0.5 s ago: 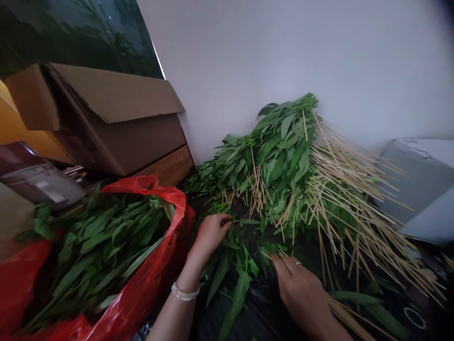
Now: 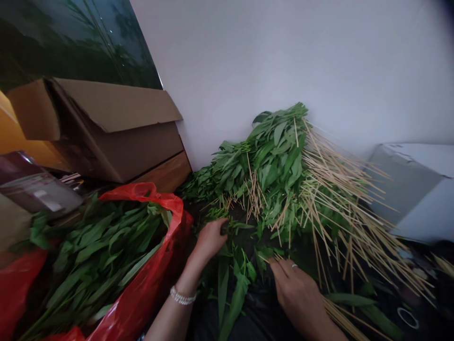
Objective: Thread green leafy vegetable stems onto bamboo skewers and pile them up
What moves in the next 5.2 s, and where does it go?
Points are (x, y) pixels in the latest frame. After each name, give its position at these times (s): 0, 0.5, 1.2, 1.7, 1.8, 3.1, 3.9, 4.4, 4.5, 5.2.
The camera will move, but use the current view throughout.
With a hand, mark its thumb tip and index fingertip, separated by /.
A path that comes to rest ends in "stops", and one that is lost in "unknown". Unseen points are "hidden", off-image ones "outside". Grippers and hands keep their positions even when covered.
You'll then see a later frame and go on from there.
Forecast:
leafy green stem: hidden (223, 215) (232, 214) (238, 198) (252, 226) (260, 244) (262, 245) (256, 252) (256, 254) (264, 262)
left hand: (226, 236)/(230, 221) (224, 218)/(225, 208) (232, 219)/(233, 215) (234, 207)/(238, 199) (248, 227)/(254, 227) (265, 248)/(264, 245) (264, 247)/(264, 244) (258, 243)/(259, 244) (259, 245)/(260, 246) (271, 257)/(270, 258)
right hand: (280, 272)/(269, 262) (279, 268)/(270, 260) (281, 271)/(270, 263) (282, 268)/(272, 256) (284, 267)/(274, 254) (287, 267)/(274, 252) (285, 268)/(274, 253) (283, 269)/(272, 256) (284, 270)/(272, 257) (280, 270)/(270, 264)

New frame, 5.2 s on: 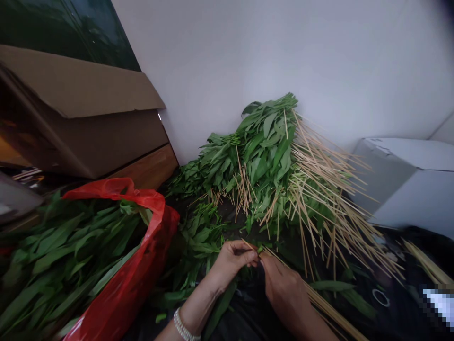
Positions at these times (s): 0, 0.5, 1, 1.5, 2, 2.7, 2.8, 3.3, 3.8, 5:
leafy green stem: (252, 259) (250, 262) (246, 263) (246, 263) (246, 263) (245, 264) (245, 264) (245, 264) (244, 264) (240, 265)
leafy green stem: hidden hidden hidden (226, 237) (219, 224) (237, 236) (237, 236) (237, 237) (237, 241) (245, 251)
left hand: (258, 252)/(258, 254) (228, 231)/(229, 231) (220, 247)/(231, 241) (220, 241)/(233, 233) (220, 227)/(221, 224) (240, 239)/(240, 236) (240, 239)/(240, 237) (240, 240)/(240, 238) (240, 238)/(242, 237) (250, 252)/(247, 251)

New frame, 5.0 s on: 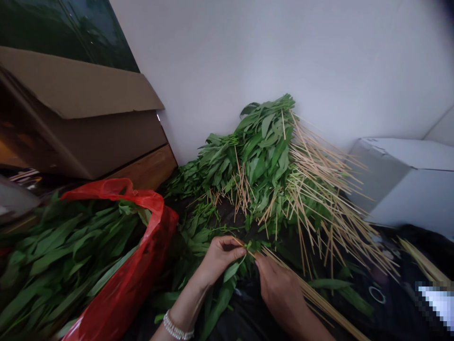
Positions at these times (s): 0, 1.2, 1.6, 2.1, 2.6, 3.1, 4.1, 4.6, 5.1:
bamboo skewer: (253, 255) (262, 248) (254, 251) (252, 252) (253, 252) (252, 253) (252, 254) (251, 255) (249, 257)
leafy green stem: (238, 264) (260, 286) (244, 280) (241, 277) (241, 277) (240, 278) (239, 278) (238, 279) (237, 284)
leafy green stem: (244, 250) (248, 285) (232, 278) (233, 271) (233, 271) (232, 272) (231, 272) (230, 273) hidden
leafy green stem: hidden (221, 239) (227, 237) (231, 240) (232, 241) (231, 245) (229, 250) (229, 253) (241, 263)
left hand: (248, 251)/(246, 251) (214, 251)/(223, 247) (227, 236)/(229, 230) (234, 238)/(235, 236) (235, 239)/(233, 235) (236, 241)/(234, 236) (234, 241)/(233, 237) (236, 245)/(235, 241) (247, 260)/(246, 257)
right hand: (264, 266)/(253, 257) (269, 261)/(271, 272) (264, 263)/(262, 273) (263, 264)/(258, 270) (262, 264)/(258, 271) (262, 265)/(257, 271) (262, 266)/(256, 271) (261, 268)/(253, 269) (259, 269)/(251, 267)

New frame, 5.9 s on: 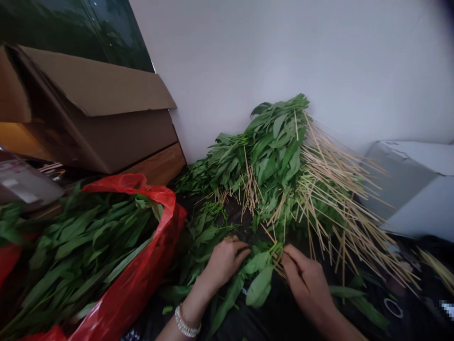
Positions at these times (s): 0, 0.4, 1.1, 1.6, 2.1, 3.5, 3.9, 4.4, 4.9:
bamboo skewer: (277, 243) (267, 250) (260, 253) (260, 252) (261, 254) (258, 256) (258, 256) (247, 275) (247, 272)
green stem with long leaves: (233, 290) (239, 270) (236, 258) (236, 259) (236, 260) (236, 268) (236, 269) hidden hidden
leafy green stem: (264, 278) (251, 279) (245, 276) (245, 275) (245, 275) (242, 278) (242, 279) hidden hidden
left hand: (250, 251)/(254, 250) (243, 238)/(240, 235) (245, 238)/(245, 232) (245, 238)/(246, 233) (246, 240)/(246, 236) (251, 251)/(251, 251) (247, 241)/(250, 249) (229, 235)/(228, 238) (233, 242)/(233, 243)
right hand: (283, 255)/(286, 271) (273, 261)/(274, 272) (268, 265)/(268, 276) (269, 264)/(268, 274) (271, 266)/(268, 274) (269, 269)/(265, 276) (269, 267)/(265, 276) (260, 283)/(262, 296) (262, 279)/(263, 293)

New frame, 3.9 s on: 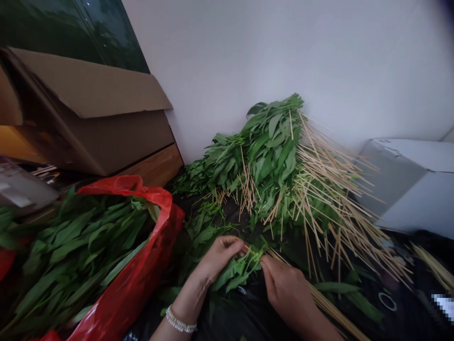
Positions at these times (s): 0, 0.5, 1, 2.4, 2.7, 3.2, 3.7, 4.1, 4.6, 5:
bamboo skewer: (255, 255) (245, 274) (245, 271) (257, 252) (257, 252) (257, 253) (256, 255) (254, 258) (243, 272) (264, 245)
leafy green stem: hidden (225, 230) (228, 238) (238, 236) (237, 236) (238, 237) (237, 242) (245, 254) (233, 277) (247, 250)
left hand: (244, 241)/(248, 248) (227, 235)/(226, 238) (231, 242)/(230, 243) (240, 238)/(240, 235) (240, 238)/(240, 235) (240, 240)/(239, 236) (240, 241)/(238, 238) (247, 251)/(245, 252) (226, 226)/(228, 228) (230, 233)/(233, 231)
right hand: (266, 266)/(263, 275) (257, 281)/(260, 295) (259, 278)/(261, 291) (265, 262)/(263, 275) (266, 263)/(263, 273) (266, 264)/(262, 273) (263, 266)/(262, 277) (262, 267)/(260, 278) (257, 279)/(259, 292) (272, 262)/(271, 271)

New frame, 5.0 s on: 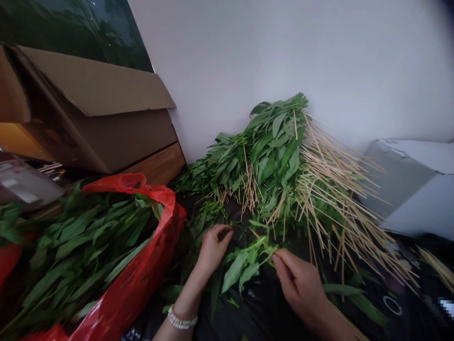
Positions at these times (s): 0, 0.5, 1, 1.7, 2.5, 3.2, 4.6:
bamboo skewer: (267, 245) (293, 240) (287, 243) (287, 243) (283, 244) (258, 250) (257, 251)
leafy green stem: (250, 249) (272, 224) (263, 229) (266, 226) (259, 232) hidden hidden
leafy green stem: hidden hidden hidden (244, 251) (230, 238) (238, 231) (239, 236)
left hand: (232, 233)/(235, 231) (229, 231)/(231, 225) (221, 241)/(229, 226) (244, 251)/(249, 241) (236, 241)/(240, 238) (239, 232)/(241, 228) (244, 238)/(245, 234)
right hand: (275, 262)/(274, 271) (302, 249)/(296, 257) (291, 252)/(288, 263) (295, 251)/(291, 263) (286, 256)/(285, 269) (265, 262)/(265, 274) (265, 262)/(266, 275)

